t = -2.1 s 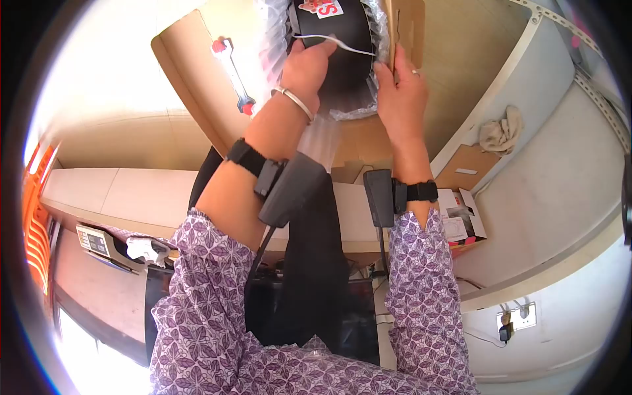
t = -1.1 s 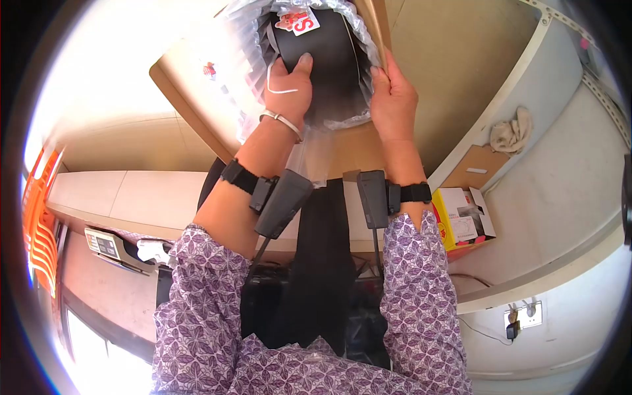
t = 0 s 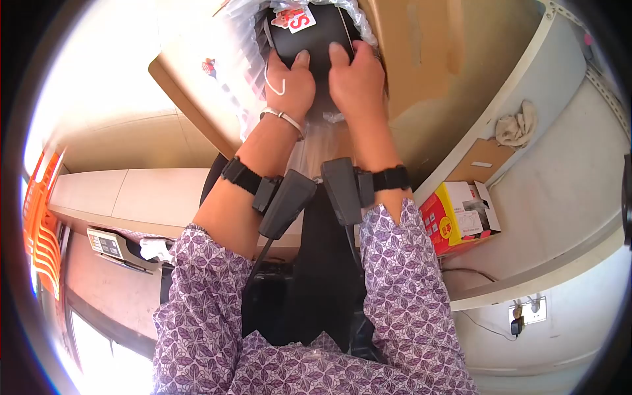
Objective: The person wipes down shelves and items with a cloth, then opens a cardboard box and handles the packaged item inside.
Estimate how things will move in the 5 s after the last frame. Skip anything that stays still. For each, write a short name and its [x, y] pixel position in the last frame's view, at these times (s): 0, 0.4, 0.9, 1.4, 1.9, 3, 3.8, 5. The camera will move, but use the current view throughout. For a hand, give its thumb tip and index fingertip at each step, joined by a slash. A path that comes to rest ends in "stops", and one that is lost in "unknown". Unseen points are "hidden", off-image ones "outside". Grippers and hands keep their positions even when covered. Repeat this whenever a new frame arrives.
black appliance with sticker: [316, 57] [308, 60] [309, 55] [300, 57] [314, 51] [317, 55] [355, 42] [355, 42]
clear inflatable air-column wrap: [294, 84] [286, 85] [289, 82] [284, 86] [307, 82] [302, 108] [307, 83] [337, 77]
left hand: [305, 52]/[288, 47] [298, 54]/[288, 48] [301, 52]/[293, 48] [293, 57]/[281, 54] [314, 56]/[295, 54] [316, 202]/[321, 187] [317, 170]/[310, 143] [325, 52]/[349, 21]
right hand: [335, 46]/[354, 42] [329, 57]/[337, 43] [324, 46]/[333, 38] [313, 65]/[336, 46] [331, 60]/[356, 39] [342, 61]/[360, 42] [327, 146]/[335, 105] [337, 111]/[360, 78]

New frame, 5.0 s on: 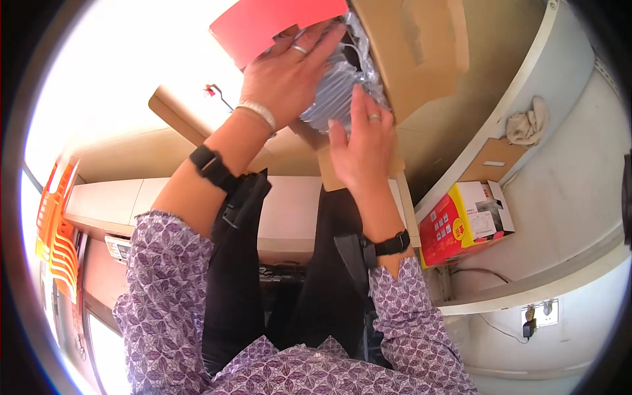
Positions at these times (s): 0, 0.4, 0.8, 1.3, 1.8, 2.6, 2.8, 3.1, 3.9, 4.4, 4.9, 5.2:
red cardboard box with handle: [328, 79] [328, 79] [329, 77] [330, 78] [327, 81] [320, 79] [319, 73] [322, 66] [324, 68] [318, 70] [338, 79] [348, 74]
left hand: [320, 64]/[340, 30] [318, 60]/[334, 24] [321, 63]/[329, 22] [300, 109]/[316, 68] [313, 130]/[315, 78] [308, 137]/[307, 124] [271, 148]/[267, 135] [273, 118]/[256, 95] [168, 146]/[187, 132] [186, 182]/[211, 126] [240, 119]/[249, 97] [274, 109]/[262, 93]
right hand: [337, 122]/[358, 87] [383, 106]/[402, 83] [457, 58]/[473, 53] [485, 90]/[488, 81] [455, 163]/[472, 137] [319, 167]/[348, 113] [303, 151]/[335, 94] [304, 136]/[330, 88] [310, 134]/[328, 102] [310, 136]/[328, 101] [346, 143]/[354, 110] [371, 131]/[371, 97]

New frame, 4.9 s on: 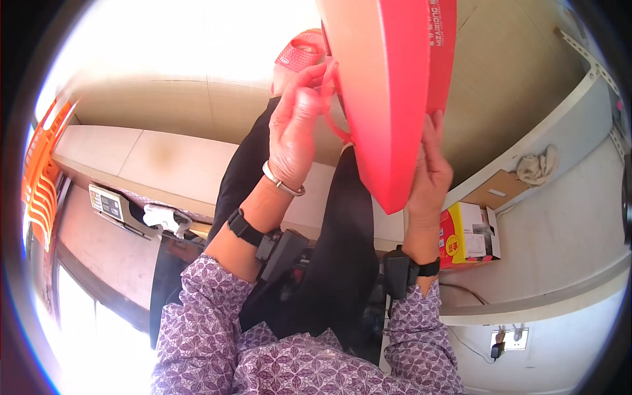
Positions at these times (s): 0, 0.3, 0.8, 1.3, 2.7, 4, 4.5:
red cardboard box with handle: [390, 79] [391, 75] [393, 66] [393, 62] [392, 59] [377, 29] [387, 32]
left hand: [317, 89]/[321, 69] [343, 89]/[329, 69] [337, 85]/[328, 74] [330, 83]/[330, 76] [362, 111]/[332, 70] [357, 100]/[329, 63] [359, 100]/[329, 66]
right hand: [408, 145]/[418, 116] [448, 144]/[444, 111] [445, 118]/[447, 102] [446, 110]/[450, 93] [442, 103]/[451, 84] [436, 13]/outside [440, 19]/[458, 6]

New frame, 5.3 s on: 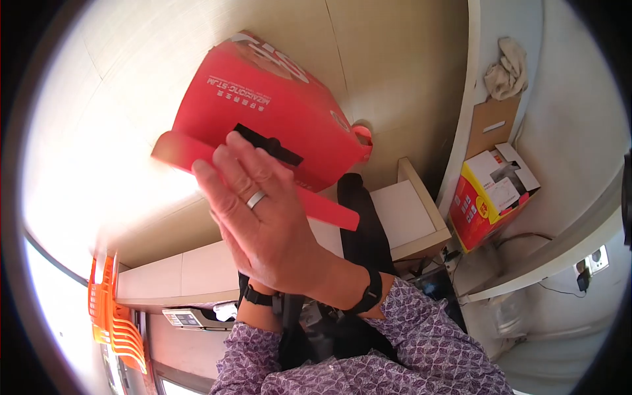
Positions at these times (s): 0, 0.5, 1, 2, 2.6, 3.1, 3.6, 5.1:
red cardboard box with handle: [269, 123] [246, 160] [247, 151] [246, 144] [247, 143] [247, 144] [248, 142] [277, 136]
left hand: [259, 201]/[249, 179] [174, 265]/[164, 221] [214, 282]/[164, 223] [239, 182]/[238, 175] [239, 173]/[236, 172] [237, 176]/[234, 173] [241, 170]/[236, 168] [303, 236]/[240, 207]
right hand: [224, 209]/[205, 163] [275, 221]/[268, 188] [253, 160]/[261, 151] [251, 149]/[253, 145] [255, 157]/[257, 153] [256, 159]/[259, 155] [253, 157]/[260, 152] [438, 55]/[400, 51]

